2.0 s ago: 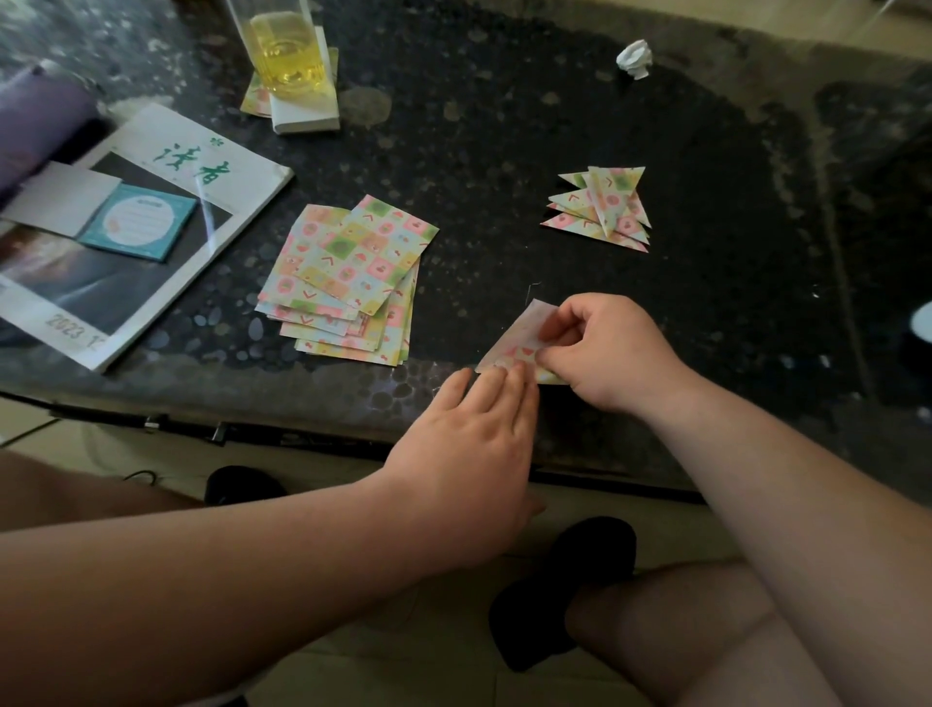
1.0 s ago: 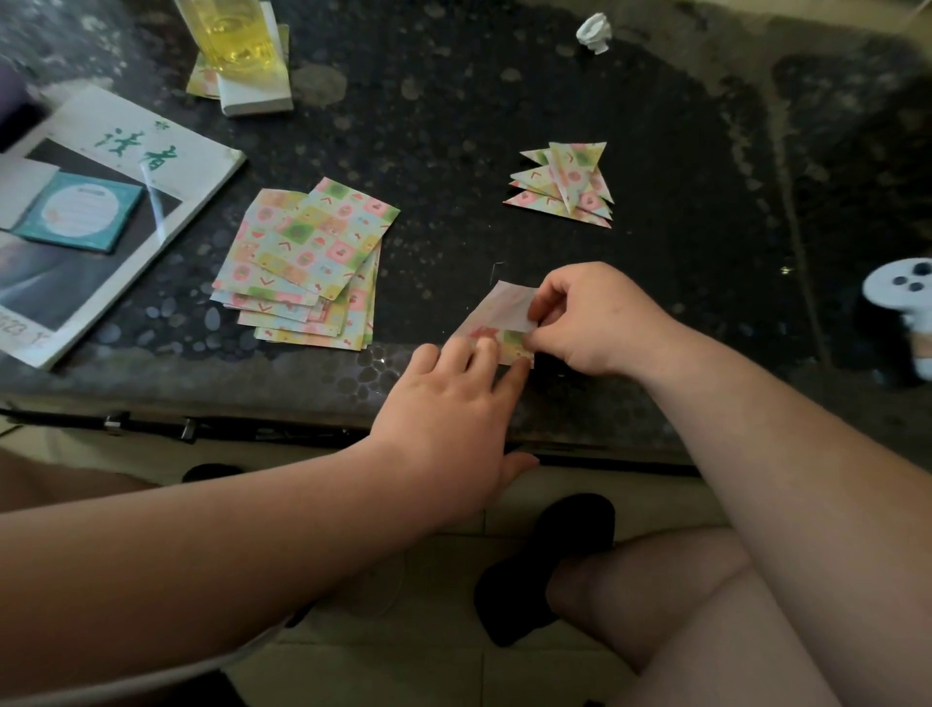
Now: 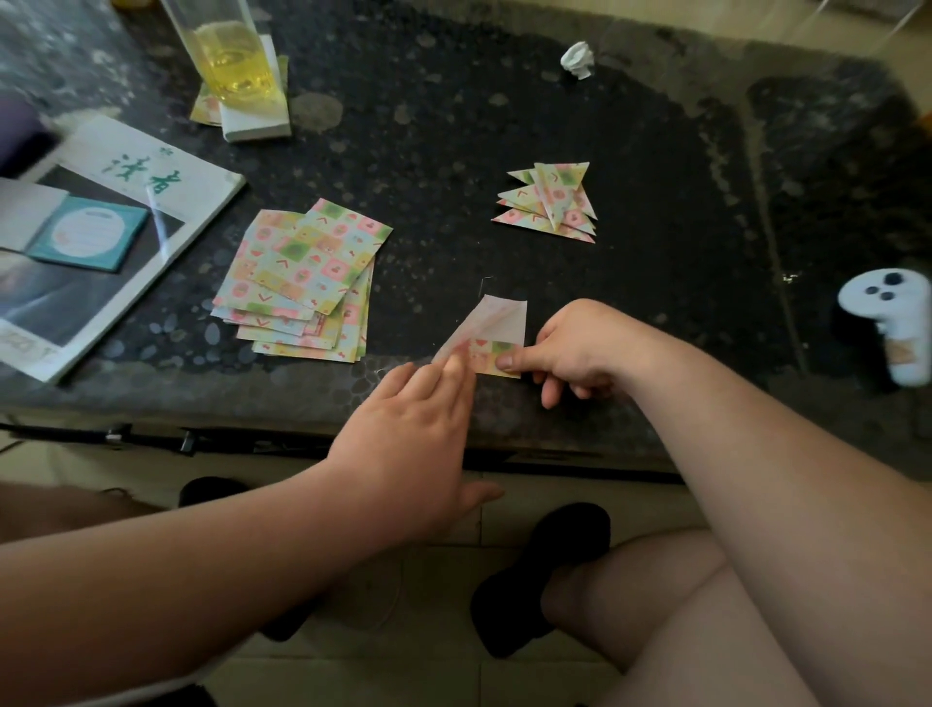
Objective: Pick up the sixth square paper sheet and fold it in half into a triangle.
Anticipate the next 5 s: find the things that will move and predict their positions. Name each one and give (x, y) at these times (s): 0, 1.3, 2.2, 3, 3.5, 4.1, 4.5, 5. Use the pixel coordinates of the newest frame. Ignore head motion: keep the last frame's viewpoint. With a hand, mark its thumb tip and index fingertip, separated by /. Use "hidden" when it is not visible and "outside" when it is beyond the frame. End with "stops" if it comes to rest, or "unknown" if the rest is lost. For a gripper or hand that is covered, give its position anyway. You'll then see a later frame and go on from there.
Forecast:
pastel patterned paper sheet: (486, 341) (486, 275) (499, 226) (484, 192) (488, 219) (491, 227) (491, 226) (482, 215)
left hand: (512, 479)/(476, 345) (458, 298)/(449, 297) (446, 289)/(455, 261) (436, 260)/(429, 254) (425, 272)/(413, 275) (437, 272)/(431, 255) (434, 273)/(434, 270) (446, 289)/(434, 274)
right hand: (492, 351)/(531, 380) (504, 317)/(515, 311) (483, 276)/(484, 254) (488, 244)/(507, 246) (493, 256)/(496, 256) (502, 259)/(510, 265) (501, 262)/(516, 272) (486, 270)/(498, 271)

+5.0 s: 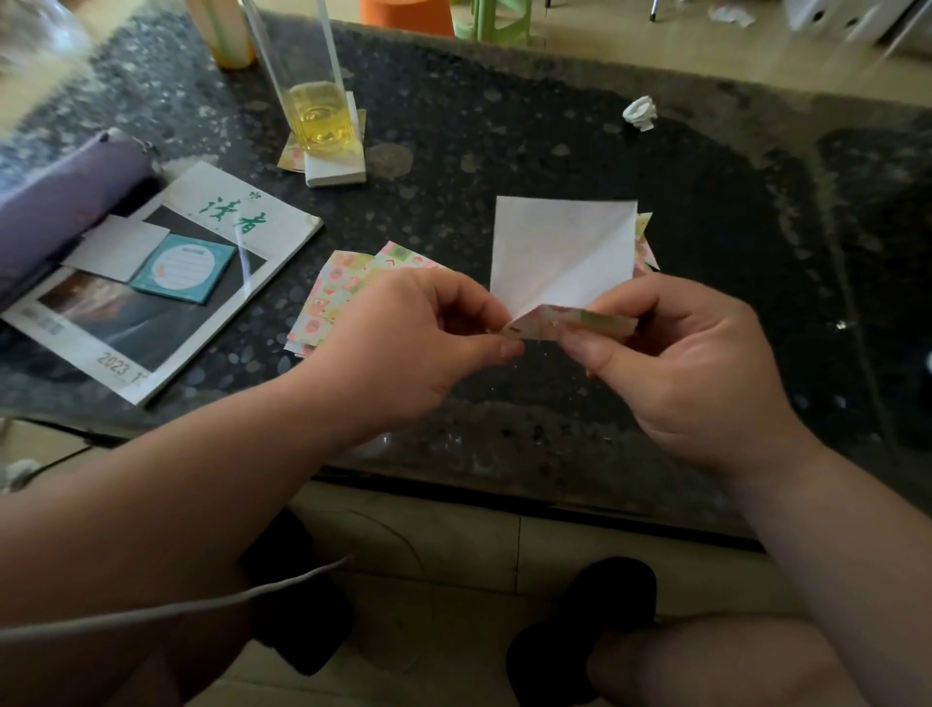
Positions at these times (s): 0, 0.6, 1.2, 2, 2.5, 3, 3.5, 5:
pastel patterned paper sheet: (565, 277) (570, 257) (570, 259) (549, 274) (526, 285) (533, 284) (544, 286) (522, 409)
left hand: (521, 345)/(512, 330) (508, 314)/(490, 308) (508, 303)/(490, 311) (507, 316)/(475, 286) (536, 344)/(541, 337) (495, 301)/(515, 322) (483, 334)/(489, 314) (497, 464)/(491, 398)
right hand: (566, 331)/(577, 332) (579, 329)/(588, 322) (580, 291)/(600, 332) (563, 282)/(628, 279) (541, 302)/(603, 289) (553, 313)/(593, 301) (558, 320)/(593, 300) (555, 405)/(528, 400)

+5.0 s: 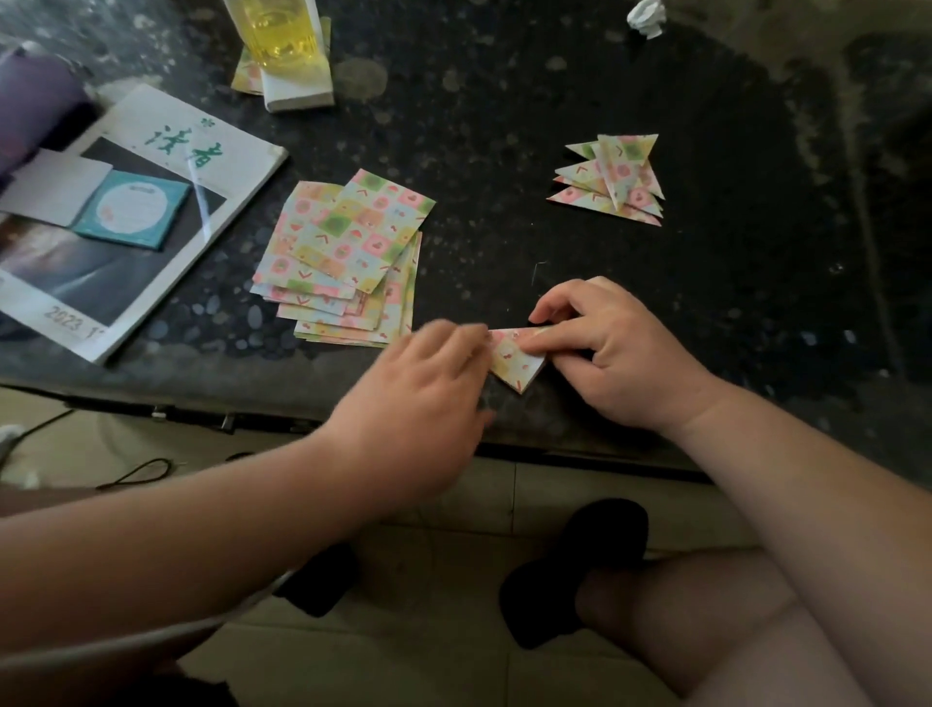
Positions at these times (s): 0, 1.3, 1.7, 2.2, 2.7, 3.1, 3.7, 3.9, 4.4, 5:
pastel patterned paper sheet: (514, 354) (516, 351) (516, 350) (514, 347) (521, 351) (520, 354) (556, 340) (570, 351) (558, 372) (548, 362)
left hand: (488, 412)/(480, 343) (543, 453)/(541, 359) (536, 473)/(539, 350) (548, 491)/(537, 346) (540, 505)/(536, 352) (510, 352)/(504, 349) (534, 299)/(540, 320) (561, 302)/(562, 320) (451, 324)/(462, 349) (517, 310)/(516, 331)
right hand: (550, 349)/(521, 344) (549, 354)/(524, 354) (551, 358)/(530, 359) (528, 403)/(494, 320) (604, 403)/(603, 322) (512, 339)/(529, 294) (540, 293)/(532, 305) (555, 292)/(549, 308) (548, 320)/(556, 341) (546, 302)/(549, 324)

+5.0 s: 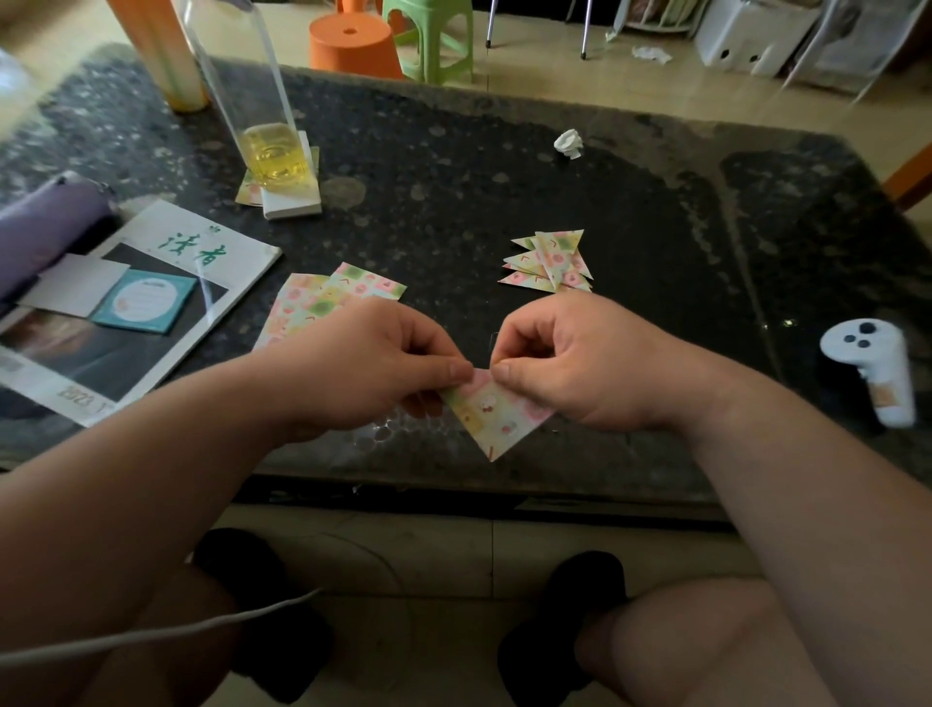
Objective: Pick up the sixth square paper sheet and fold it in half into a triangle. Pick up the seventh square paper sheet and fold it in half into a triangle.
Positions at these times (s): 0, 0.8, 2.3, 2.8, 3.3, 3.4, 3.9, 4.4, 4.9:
pastel patterned paper sheet: (495, 410) (483, 387) (493, 384) (507, 265) (519, 235) (519, 236) (564, 182) (548, 259) (548, 259)
left hand: (469, 370)/(469, 387) (473, 337)/(457, 366) (449, 400)/(432, 402) (466, 296)/(452, 323) (466, 253)/(473, 271) (469, 255)/(475, 272) (478, 280)/(474, 293) (470, 299)/(459, 309) (357, 349)/(339, 312)
right hand: (491, 364)/(494, 380) (497, 371)/(490, 374) (498, 355)/(503, 372) (565, 261)/(563, 279) (541, 245)/(539, 249) (530, 247)/(528, 251) (563, 200)/(564, 199) (589, 256)/(577, 249) (408, 303)/(399, 305)

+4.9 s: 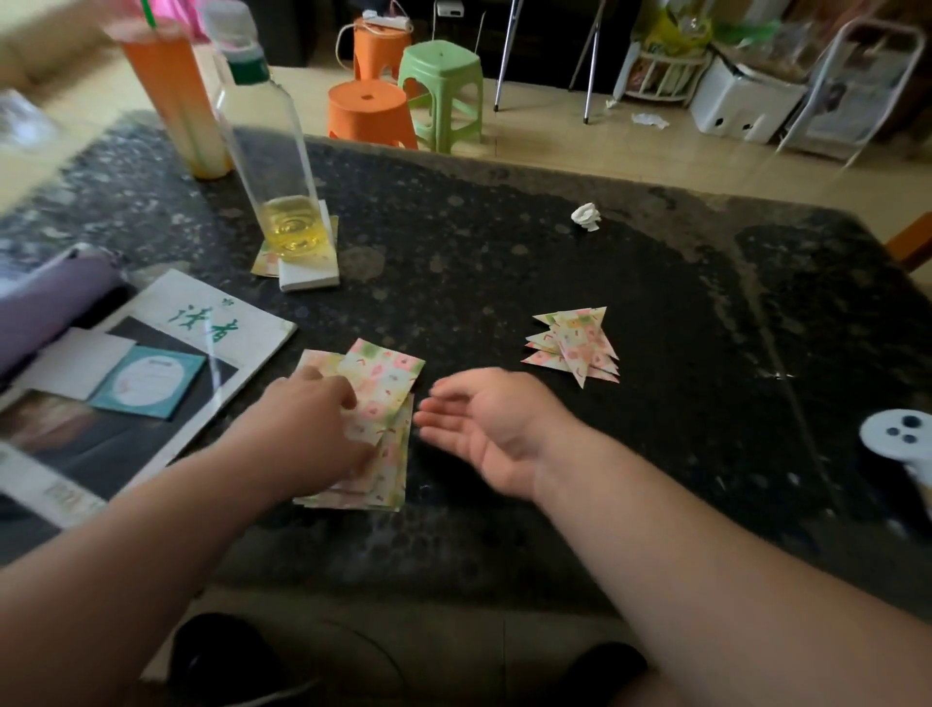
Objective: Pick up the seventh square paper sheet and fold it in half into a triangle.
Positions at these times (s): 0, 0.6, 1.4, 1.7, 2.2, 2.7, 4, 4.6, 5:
pastel patterned paper sheet: (370, 385) (362, 393) (363, 373) (346, 375) (406, 421) (547, 495) (522, 424) (522, 457) (522, 456)
left hand: (375, 442)/(356, 397) (365, 457)/(357, 420) (330, 421)/(345, 404) (325, 346)/(334, 354) (354, 363)/(359, 364) (495, 501)/(479, 450) (473, 432)/(471, 422) (489, 484)/(500, 467) (502, 480)/(501, 473)
right hand: (433, 397)/(424, 400) (383, 406)/(376, 396) (375, 419)/(355, 394) (355, 362)/(357, 370) (451, 410)/(459, 413) (627, 484)/(640, 413) (556, 475)/(535, 410) (525, 498)/(526, 508) (519, 479)/(529, 482)

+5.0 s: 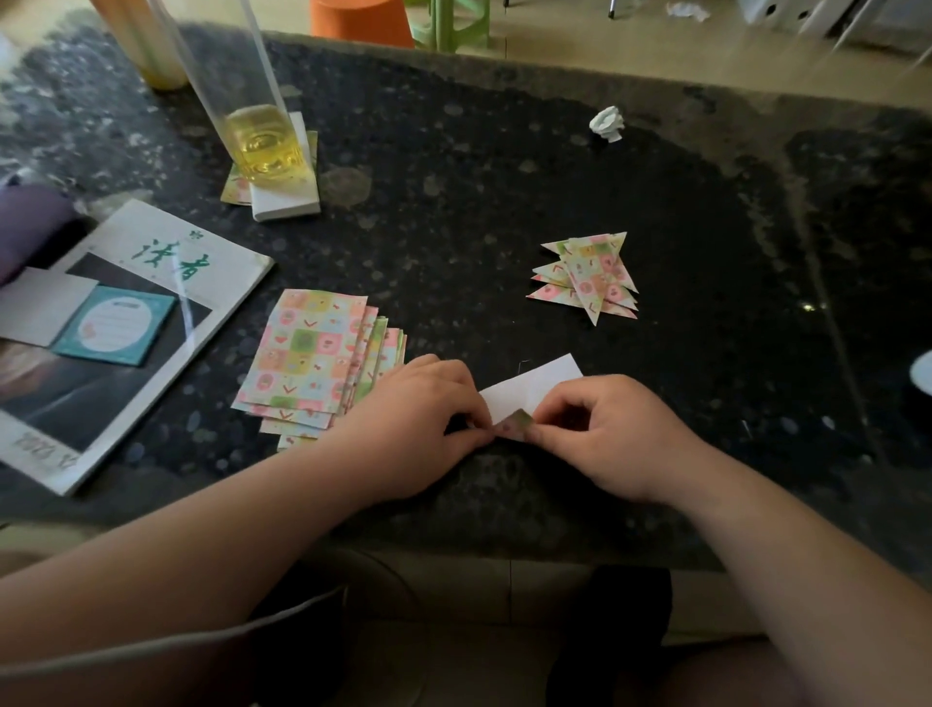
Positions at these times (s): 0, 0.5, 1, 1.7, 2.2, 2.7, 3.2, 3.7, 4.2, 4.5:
pastel patterned paper sheet: (524, 402) (543, 394) (526, 393) stops
left hand: (500, 429)/(501, 420) (541, 493)/(536, 413) (583, 509)/(547, 393) (577, 499)/(549, 394) (578, 499)/(550, 394) (576, 500)/(546, 393) (575, 500)/(546, 393) (575, 499)/(549, 394) (575, 503)/(547, 394) (572, 501)/(541, 391)
right hand: (519, 428)/(530, 431) (547, 396)/(565, 384) (543, 390)/(555, 381) (543, 384)/(555, 381) (540, 380)/(556, 375) (544, 379)/(541, 370) stops

